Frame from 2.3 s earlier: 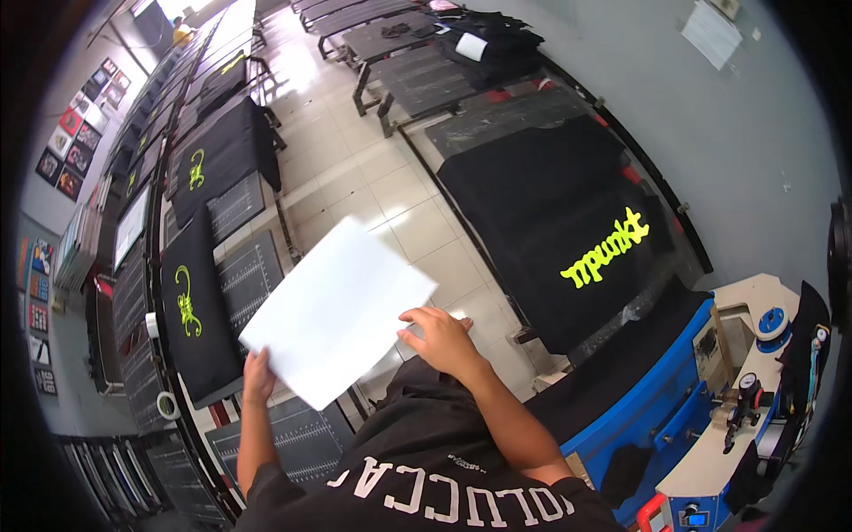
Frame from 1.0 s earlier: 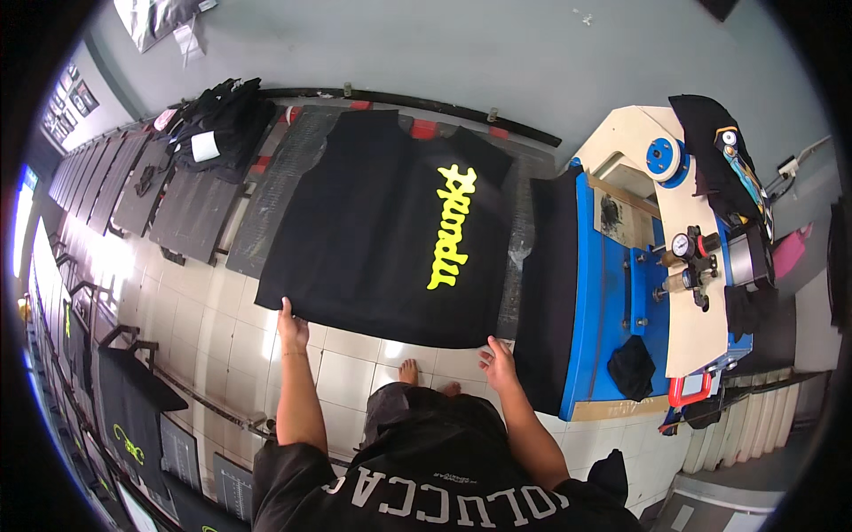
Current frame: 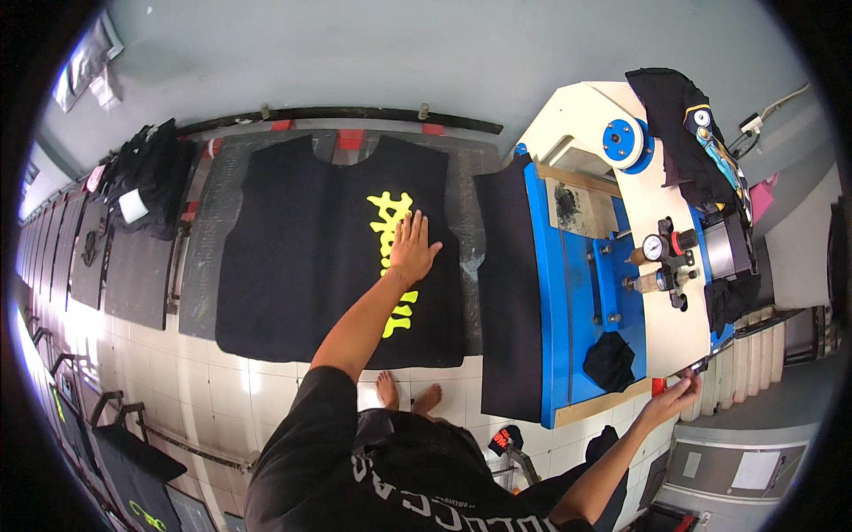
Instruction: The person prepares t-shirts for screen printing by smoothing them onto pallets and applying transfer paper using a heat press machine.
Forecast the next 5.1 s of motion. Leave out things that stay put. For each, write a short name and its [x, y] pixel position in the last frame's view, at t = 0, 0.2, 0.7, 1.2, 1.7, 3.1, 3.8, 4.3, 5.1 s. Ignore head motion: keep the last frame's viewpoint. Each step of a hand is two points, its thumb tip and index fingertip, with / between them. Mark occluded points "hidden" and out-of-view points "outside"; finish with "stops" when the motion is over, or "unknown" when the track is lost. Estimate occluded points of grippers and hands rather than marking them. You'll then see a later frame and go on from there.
black shirt panel with neon lettering: [510, 293] [510, 293] [510, 293] [510, 293] [510, 293] [510, 293] [510, 293] [526, 305] [598, 321]
blue and cream heat press head with red handle: [646, 279] [646, 279] [646, 279] [646, 279] [646, 279] [646, 279] [649, 289] [657, 274] [701, 274]
left hand: [439, 243]/[423, 216] [449, 217]/[434, 191] [485, 384]/[478, 353] [439, 340]/[411, 325] [412, 321]/[380, 313] [457, 253]/[435, 245] [464, 374]/[468, 374] [466, 383]/[469, 385] [467, 387]/[475, 376]
right hand: [691, 383]/[697, 376] [684, 384]/[682, 374] [682, 389]/[672, 375] [684, 368]/[675, 366] [687, 362]/[677, 363] [688, 364]/[676, 364] [687, 374]/[677, 372] [698, 358]/[686, 358] [697, 331]/[709, 329]

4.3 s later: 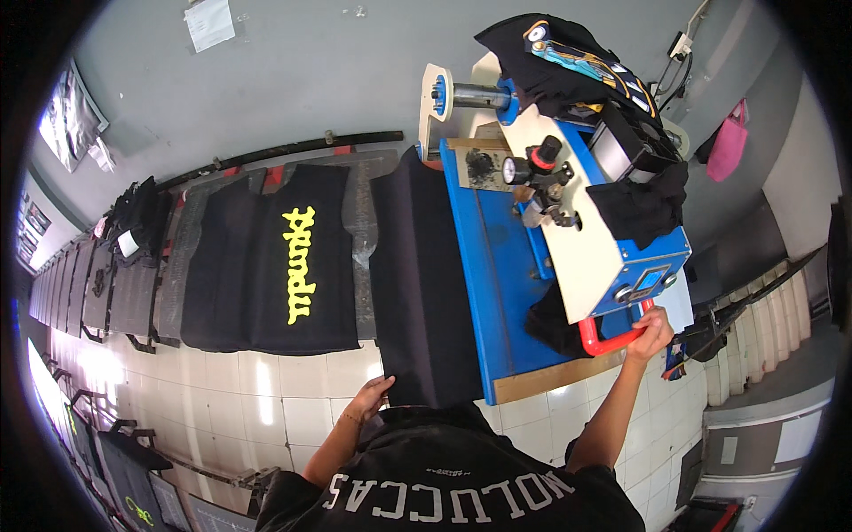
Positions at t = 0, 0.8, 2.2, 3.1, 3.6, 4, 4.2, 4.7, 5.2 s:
white transfer paper sheet: hidden [523, 263] [535, 248] [237, 47] [231, 218] [254, 258] [260, 261] [414, 310] [414, 310]
black shirt panel with neon lettering: [423, 286] [483, 286] [447, 272] [226, 148] [197, 253] [218, 276] [224, 277] [262, 264] [370, 271]
blue and cream heat press head with red handle: [559, 219] [656, 219] [672, 208] stops
left hand: [393, 377]/[400, 380] [350, 366]/[361, 357] [310, 329]/[322, 317] [92, 165]/[98, 164] [157, 312]/[165, 311] [191, 341]/[199, 344] [194, 346]/[201, 349] [198, 353]/[204, 353] [228, 270]/[221, 262]
right hand: [657, 318]/[644, 322] [671, 291]/[687, 285] [664, 303]/[661, 290] [350, 3]/[356, 3] [362, 288]/[371, 288] [367, 340]/[372, 336] [371, 351]/[375, 351] [367, 355]/[374, 354] [536, 440]/[542, 440]

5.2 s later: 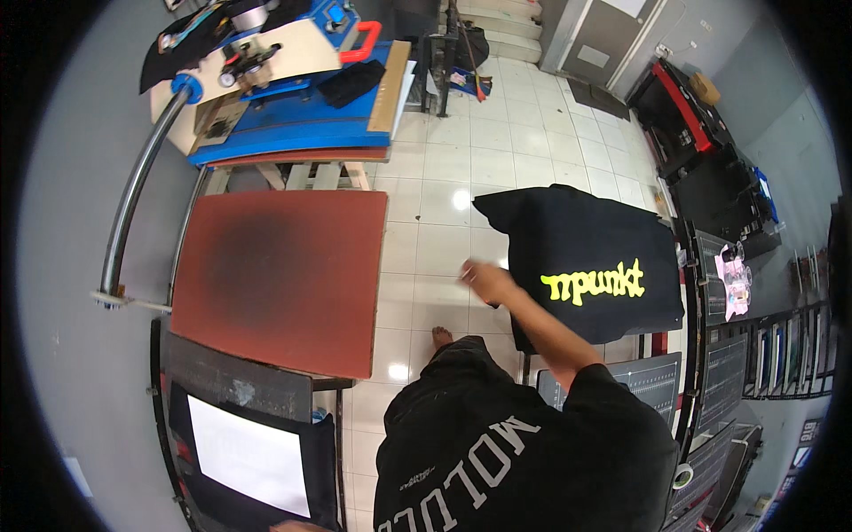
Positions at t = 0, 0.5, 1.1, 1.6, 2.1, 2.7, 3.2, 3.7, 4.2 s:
black shirt panel with neon lettering: [588, 263] [588, 263] [590, 268] [587, 269] [591, 266] [578, 276] [299, 154] [114, 262] [274, 292]
left hand: [262, 518]/[257, 522] [511, 323]/[511, 318] [537, 352]/[536, 343] [541, 351]/[540, 340] [550, 341]/[546, 338] [472, 222]/[506, 230] [87, 406]/[74, 364] unknown
right hand: [460, 282]/[466, 273] [606, 329]/[619, 326] [552, 352]/[551, 356] [559, 350]/[554, 354] [542, 356]/[541, 356] [621, 330]/[626, 303] unknown

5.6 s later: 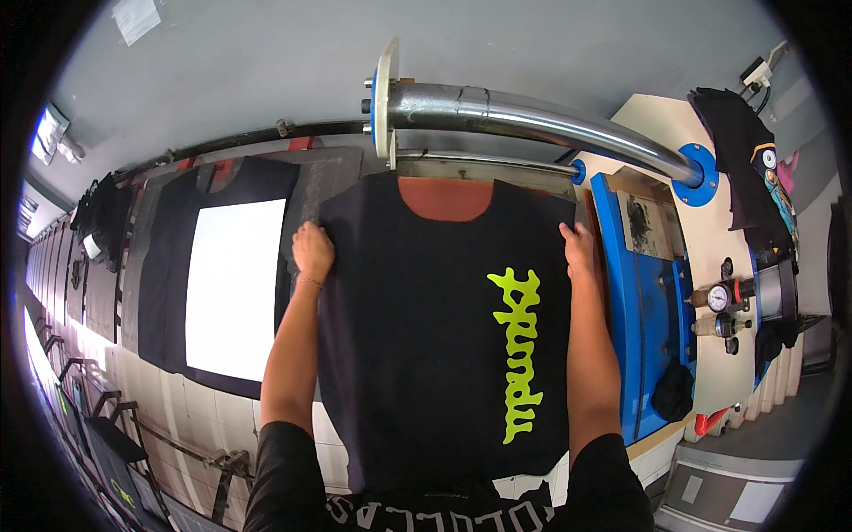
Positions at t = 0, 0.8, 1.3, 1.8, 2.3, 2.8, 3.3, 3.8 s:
white transfer paper sheet: outside outside outside outside [428, 424] [480, 439] [525, 421] [543, 424]
left hand: [320, 230]/[313, 231] [328, 459]/[310, 448] outside [219, 521]/[203, 516] [437, 435]/[460, 436] [390, 408]/[430, 411] [428, 418]/[463, 411] [455, 444]/[480, 419]
right hand: [560, 222]/[570, 220] [562, 424]/[554, 425] [538, 447]/[546, 445] [436, 502]/[443, 485] [531, 504]/[534, 488] [690, 441]/[700, 430] [696, 407]/[702, 399] [688, 411]/[698, 411]

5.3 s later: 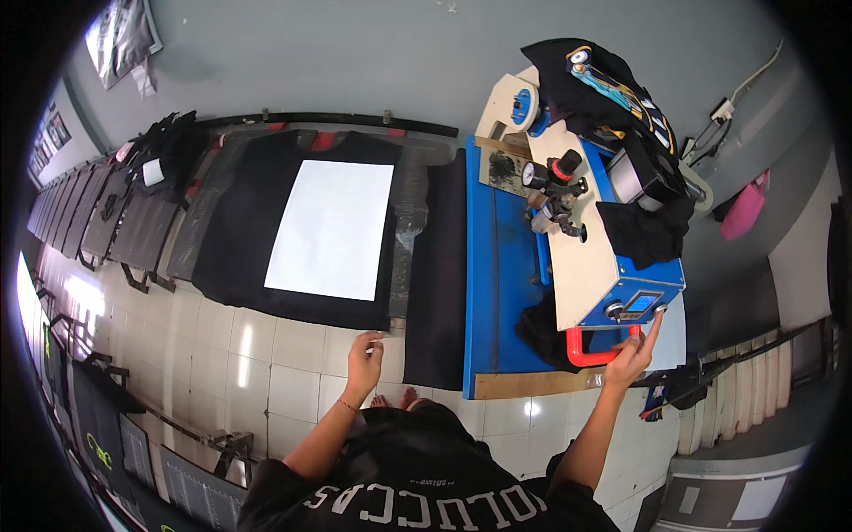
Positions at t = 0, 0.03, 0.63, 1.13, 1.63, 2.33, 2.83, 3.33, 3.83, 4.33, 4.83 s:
white transfer paper sheet: [332, 229] [332, 229] [332, 229] [337, 226] [373, 217] [403, 70] [343, 174] [248, 419] outside hidden hidden
left hand: [378, 344]/[380, 336] [374, 342]/[376, 335] [270, 294]/[268, 292] [274, 281]/[275, 273] [323, 286]/[313, 260] [359, 196]/[349, 176] [302, 243]/[305, 226] [228, 486]/[229, 480] outside [276, 243]/[276, 231] [371, 150]/[375, 141]
right hand: [637, 338]/[662, 311] [638, 338]/[662, 311] [415, 333]/[415, 319] [297, 275]/[302, 273] [396, 170]/[398, 173] [410, 3]/[420, 3] [298, 231]/[303, 229] [318, 428]/[311, 413] [349, 430]/[342, 417] [567, 383]/[547, 360] [665, 399]/[663, 390]

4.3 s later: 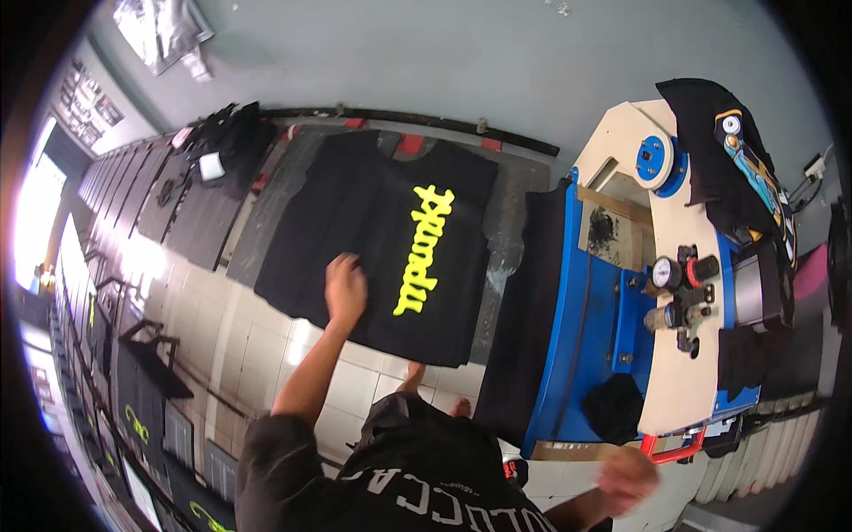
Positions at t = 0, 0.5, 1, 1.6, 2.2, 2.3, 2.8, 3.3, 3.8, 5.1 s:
blue and cream heat press head with red handle: [668, 306] [668, 306] [668, 306] [668, 306] [668, 306] [668, 306] [668, 306] [668, 306] [668, 306] [660, 327]
left hand: [356, 272]/[356, 259] [463, 166]/[467, 155] [476, 160]/[474, 151] [473, 378]/[470, 342] [430, 328]/[402, 310] [430, 333]/[403, 314] [473, 388]/[459, 370] [469, 403]/[464, 404] [473, 406]/[476, 405] [479, 400]/[474, 401]
right hand: [631, 497]/[624, 474] [699, 487]/[701, 475] [692, 488]/[700, 478] [697, 463]/[689, 453] [689, 445]/[674, 440] [686, 443]/[672, 440] [686, 441]/[672, 437] [687, 447]/[672, 444] [686, 446]/[674, 441] [684, 456]/[669, 451]

